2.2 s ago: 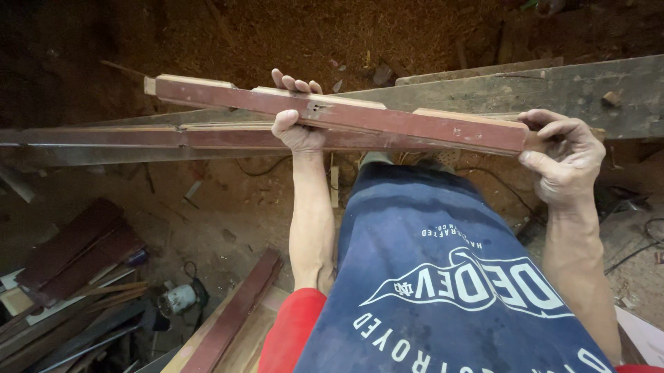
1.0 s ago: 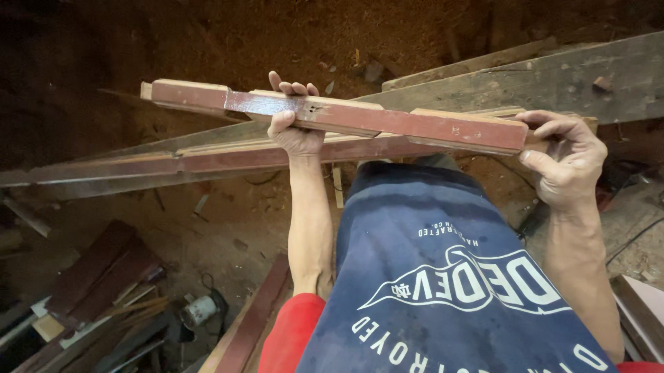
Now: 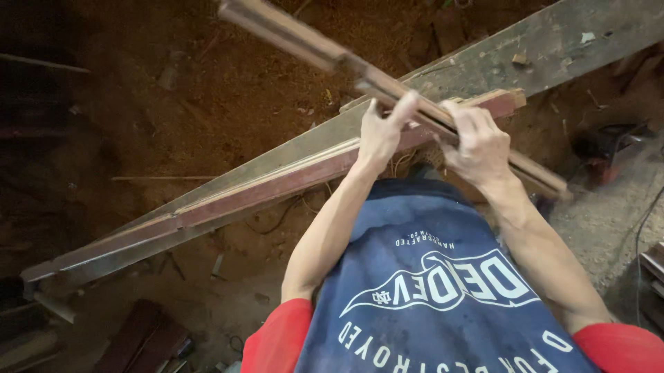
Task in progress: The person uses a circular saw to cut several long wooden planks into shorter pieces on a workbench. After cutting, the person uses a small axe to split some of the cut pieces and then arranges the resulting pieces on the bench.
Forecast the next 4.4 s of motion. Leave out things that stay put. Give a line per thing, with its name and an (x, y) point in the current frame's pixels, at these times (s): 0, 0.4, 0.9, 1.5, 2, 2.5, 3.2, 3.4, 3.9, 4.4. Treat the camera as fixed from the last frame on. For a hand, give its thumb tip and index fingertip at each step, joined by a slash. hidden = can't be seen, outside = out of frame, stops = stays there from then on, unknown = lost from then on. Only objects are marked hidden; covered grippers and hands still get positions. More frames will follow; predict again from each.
short notched red wooden rail: (394, 93) (482, 113) (518, 76) (484, 75) (484, 89) (489, 86) (501, 79) (493, 79) (492, 80) (492, 94)
long notched red wooden rail: (285, 181) (280, 182) (224, 132) (276, 126) (345, 90) (353, 80) (356, 76) (358, 77) (346, 83) (425, 7)
left hand: (417, 108)/(393, 88) (360, 166)/(357, 133) (323, 89)/(312, 50) (376, 89)/(370, 51) (434, 68)/(422, 18) (433, 70)/(426, 31) (431, 73)/(429, 32) (433, 70)/(431, 28) (425, 68)/(431, 19) (370, 84)/(357, 59)
right hand: (437, 135)/(446, 101) (475, 173)/(499, 138) (506, 131)/(529, 102) (500, 129)/(519, 92) (495, 137)/(511, 101) (490, 135)/(513, 101) (490, 123)/(519, 97) (484, 122)/(514, 96) (484, 123)/(524, 92) (519, 107)/(539, 94)

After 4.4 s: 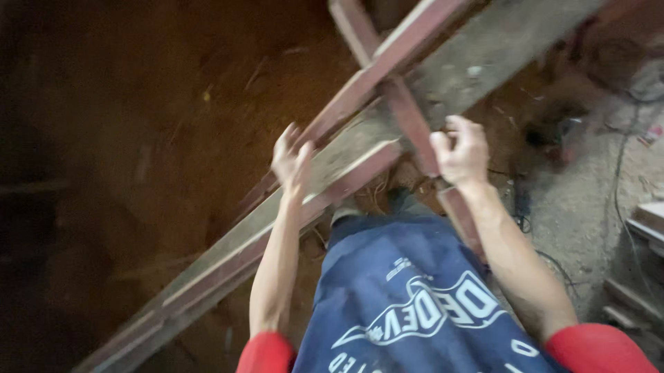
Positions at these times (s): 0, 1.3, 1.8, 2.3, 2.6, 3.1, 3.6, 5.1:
short notched red wooden rail: hidden outside outside outside outside outside (600, 90) (352, 331)
left hand: (307, 144)/(291, 126) (562, 244)/(557, 229) (628, 120)/(614, 113) (572, 89)/(560, 90) (559, 113)/(549, 112) outside outside/(641, 140) (442, 331)/(409, 328)
right hand: (436, 134)/(450, 119) (549, 207)/(551, 197) (574, 108)/(572, 107) (549, 7)/outside (566, 6)/outside outside (655, 143)/(628, 115) (388, 360)/(375, 346)

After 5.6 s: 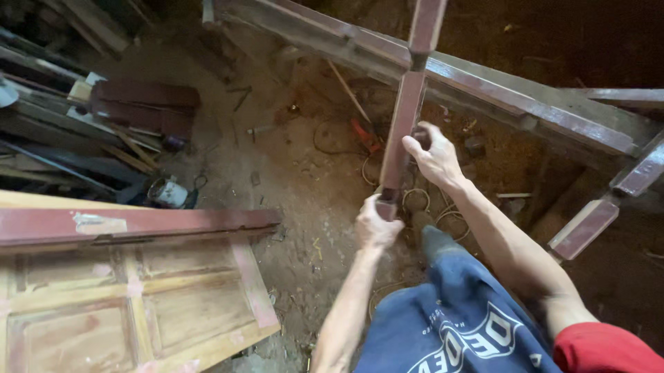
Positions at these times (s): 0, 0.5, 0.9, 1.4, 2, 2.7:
short notched red wooden rail: (405, 119) (385, 121) (371, 91) (383, 42) outside outside
left hand: (395, 220)/(377, 195) (311, 165)/(318, 148) (301, 82)/(309, 59) (327, 81)/(330, 68) (316, 64)/(322, 57) (349, 28)/(361, 16)
right hand: (408, 140)/(420, 122) (409, 131)/(402, 103) (397, 127)/(405, 110) (378, 75)/(394, 73) (342, 26)/(357, 28) outside

